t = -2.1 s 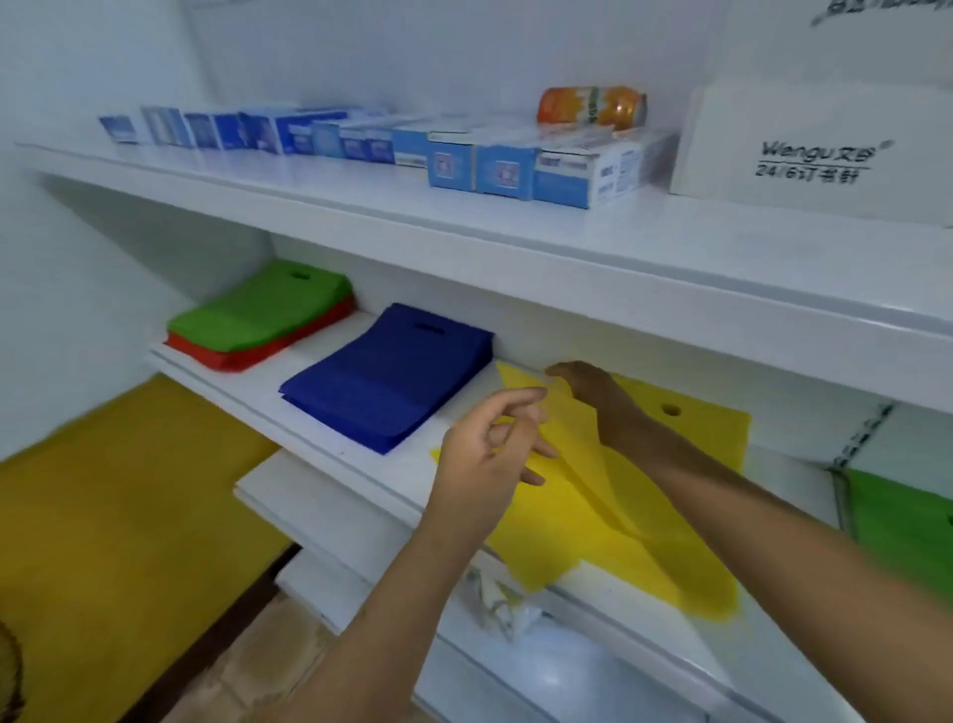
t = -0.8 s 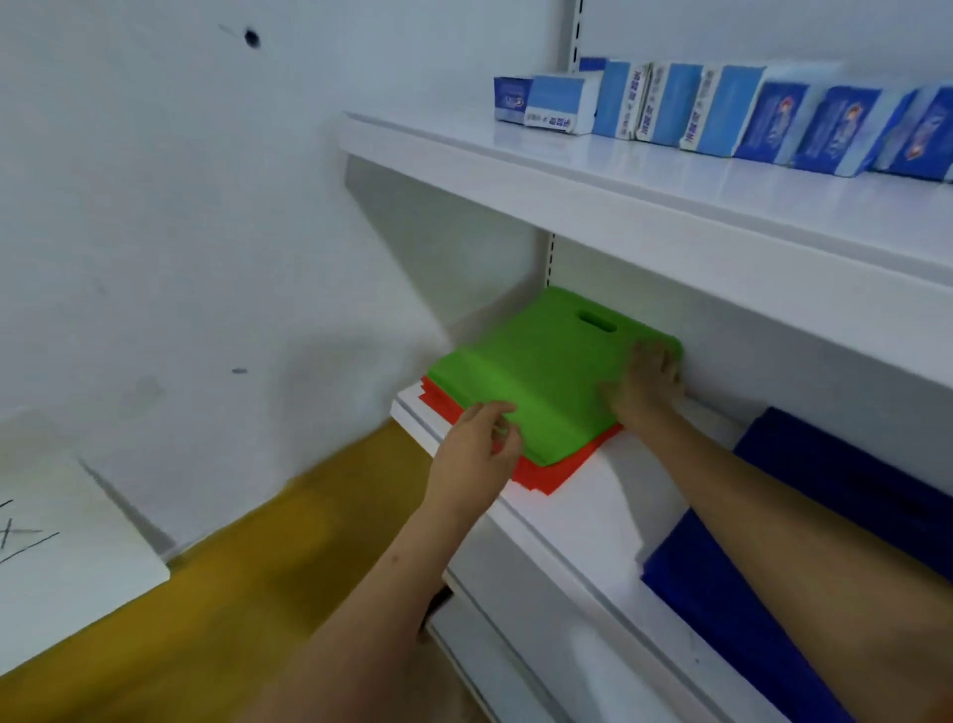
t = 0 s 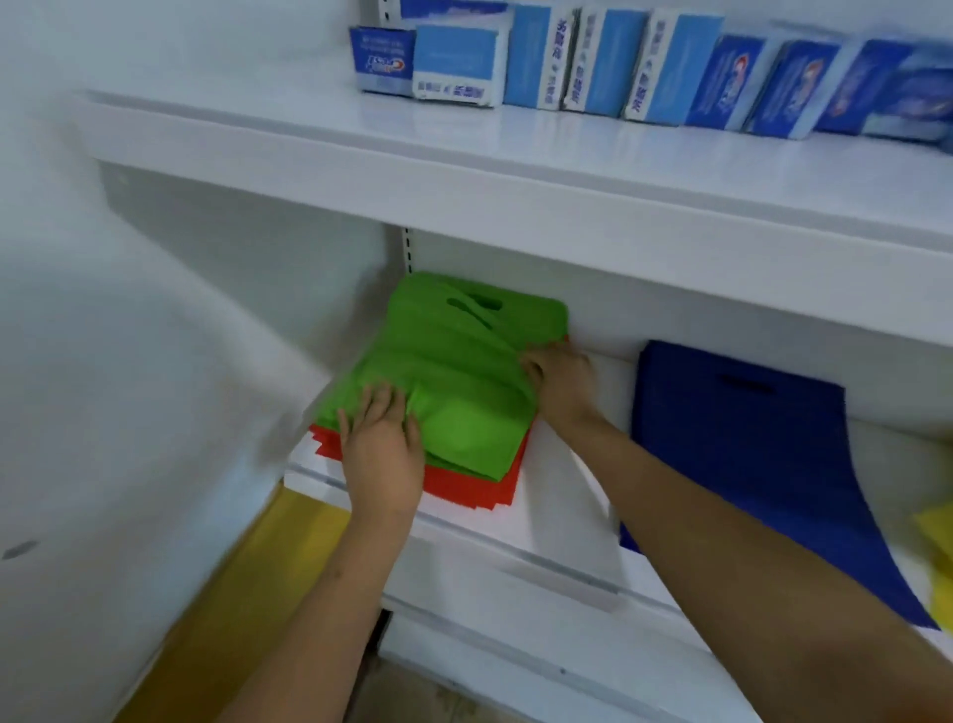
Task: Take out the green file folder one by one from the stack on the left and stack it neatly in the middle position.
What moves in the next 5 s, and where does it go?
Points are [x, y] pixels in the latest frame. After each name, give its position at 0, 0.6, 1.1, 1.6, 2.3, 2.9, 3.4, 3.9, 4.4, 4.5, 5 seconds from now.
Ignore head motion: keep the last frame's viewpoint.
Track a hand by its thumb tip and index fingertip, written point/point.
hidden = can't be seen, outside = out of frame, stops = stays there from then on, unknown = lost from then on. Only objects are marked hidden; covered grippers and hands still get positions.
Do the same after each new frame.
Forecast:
green fabric bag folder: [442, 380] outside outside outside outside outside outside stops
left hand: [408, 417]/[400, 393] outside outside outside outside outside outside outside outside/[895, 627] [898, 670]/[794, 607] [477, 449]/[423, 422]
right hand: [533, 366]/[524, 374] outside outside outside outside outside outside outside [861, 466]/[835, 408] [773, 457]/[754, 402] [515, 370]/[544, 314]

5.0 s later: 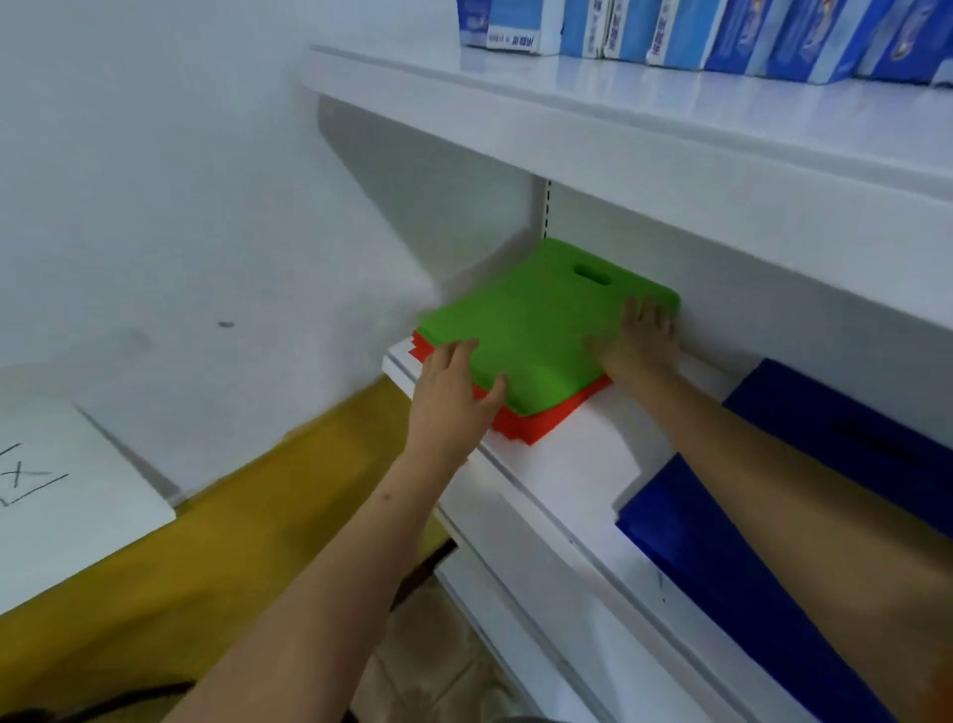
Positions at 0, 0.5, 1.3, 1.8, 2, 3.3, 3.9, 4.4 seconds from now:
green fabric bag folder: [543, 323] [520, 330] outside hidden hidden hidden hidden hidden
left hand: [502, 374]/[472, 341] [483, 347]/[480, 330] outside unknown
right hand: [585, 338]/[638, 297] [597, 340]/[603, 346] outside unknown

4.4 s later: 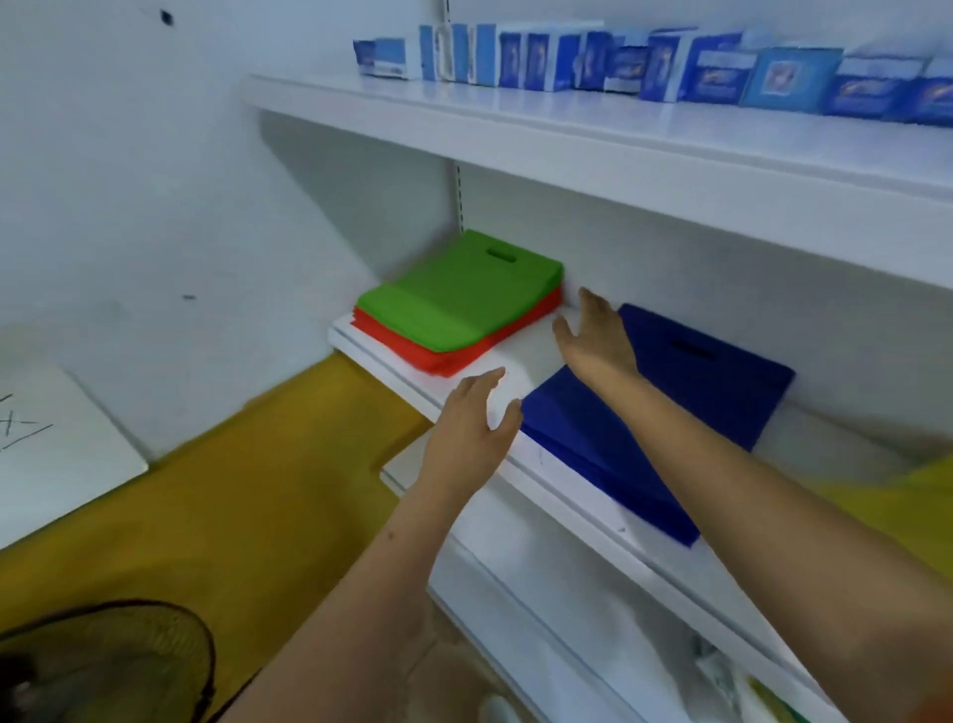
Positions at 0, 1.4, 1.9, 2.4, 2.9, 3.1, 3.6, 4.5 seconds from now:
green fabric bag folder: [462, 289] [512, 305] outside outside outside outside outside outside
left hand: [515, 401]/[501, 369] [456, 294]/[462, 280] [931, 639]/[946, 620] outside outside outside unknown
right hand: [556, 314]/[583, 289] [593, 308]/[591, 312] outside unknown

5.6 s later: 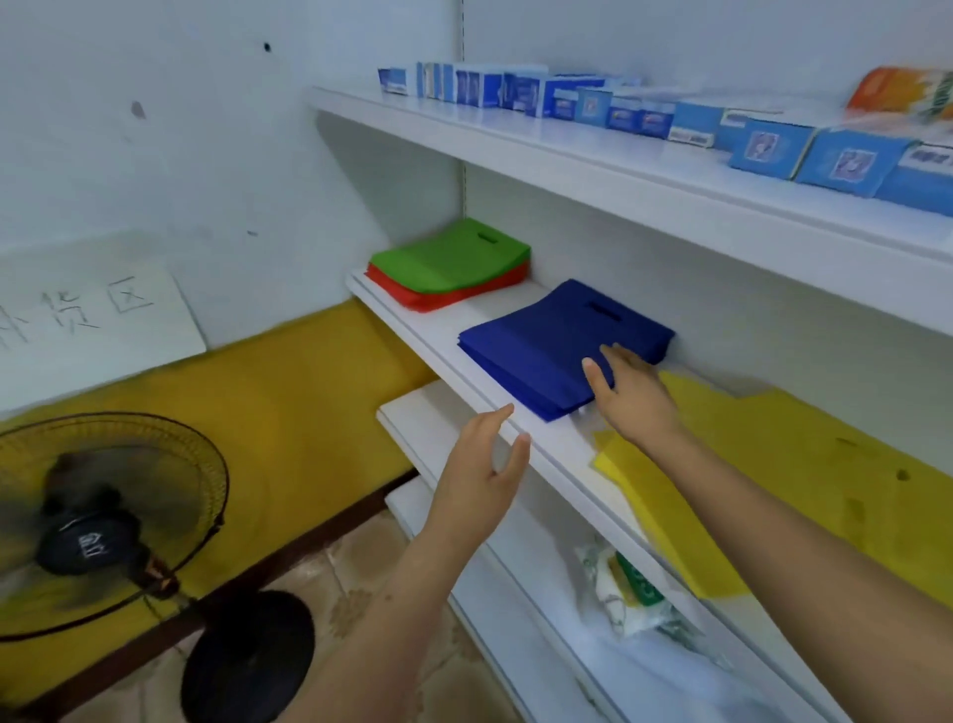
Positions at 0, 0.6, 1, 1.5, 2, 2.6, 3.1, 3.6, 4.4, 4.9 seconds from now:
green fabric bag folder: [450, 255] [450, 255] [450, 255] [447, 261] [432, 263] [534, 327] [829, 667] outside outside outside
left hand: [526, 430]/[512, 400] [437, 310]/[425, 299] [397, 268]/[389, 259] [407, 267]/[398, 254] [397, 260]/[402, 254] [479, 310]/[495, 302] [712, 557]/[748, 546] outside outside outside
right hand: [588, 363]/[606, 348] [471, 275]/[487, 265] [458, 266]/[484, 254] [475, 270]/[503, 255] [475, 260]/[476, 268] [583, 349]/[583, 355] outside outside outside outside

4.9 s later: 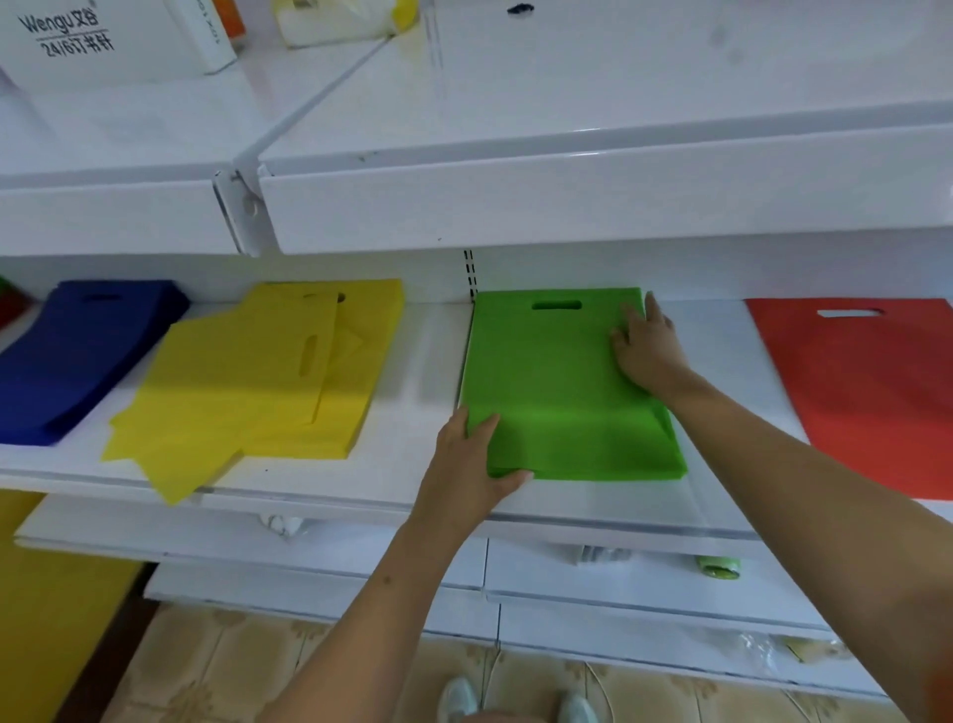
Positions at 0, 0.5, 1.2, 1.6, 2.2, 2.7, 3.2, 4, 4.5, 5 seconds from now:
green fabric bag folder: outside outside outside outside outside outside outside [94, 440] [369, 441] [497, 425]
left hand: [529, 466]/[491, 407] [436, 436]/[408, 396] outside outside outside outside outside [72, 430]/[105, 399] [333, 409]/[359, 383] [448, 400]/[451, 368]
right hand: [617, 331]/[627, 305] [478, 326]/[495, 292] [112, 390]/[125, 353] outside outside outside outside [172, 463]/[196, 446] [477, 484]/[486, 486] [624, 406]/[621, 408]

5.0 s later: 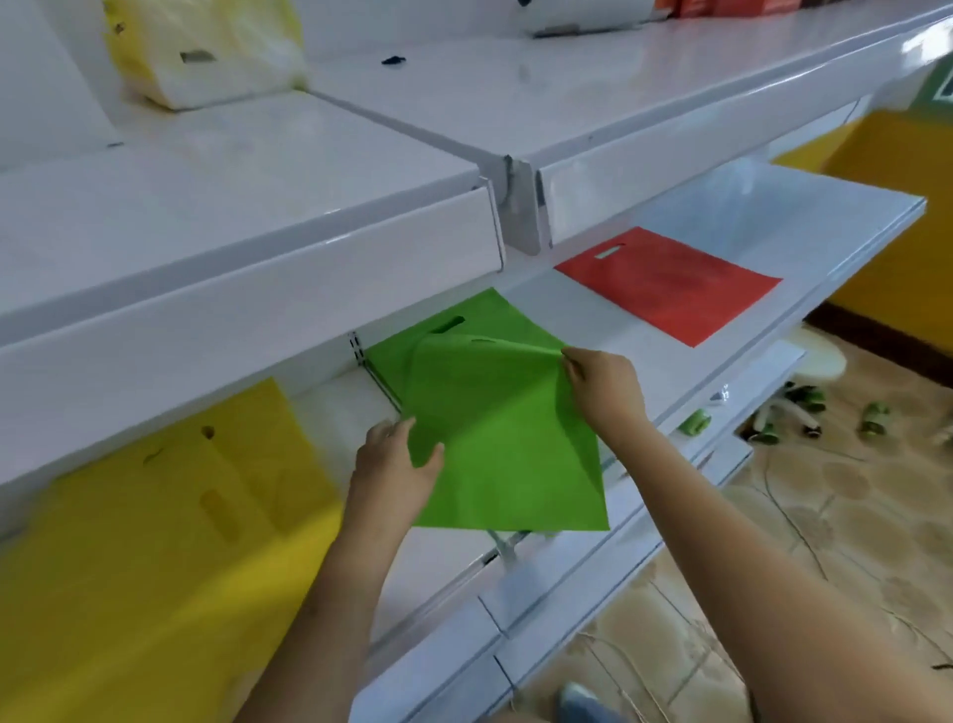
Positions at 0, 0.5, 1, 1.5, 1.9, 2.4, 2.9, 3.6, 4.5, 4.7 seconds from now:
green fabric bag folder: [503, 432] [518, 377] [536, 373] [526, 372] [527, 374] [535, 378] [535, 378] hidden hidden hidden
left hand: [437, 447]/[410, 421] [503, 450]/[458, 428] [539, 471]/[487, 454] [531, 468]/[470, 431] [551, 464]/[476, 414] [441, 503]/[376, 480] outside unknown
right hand: [572, 361]/[565, 366] [541, 327]/[525, 319] [543, 304]/[518, 290] [527, 327]/[522, 314] [523, 339]/[524, 330] [363, 401]/[362, 366] outside outside outside outside

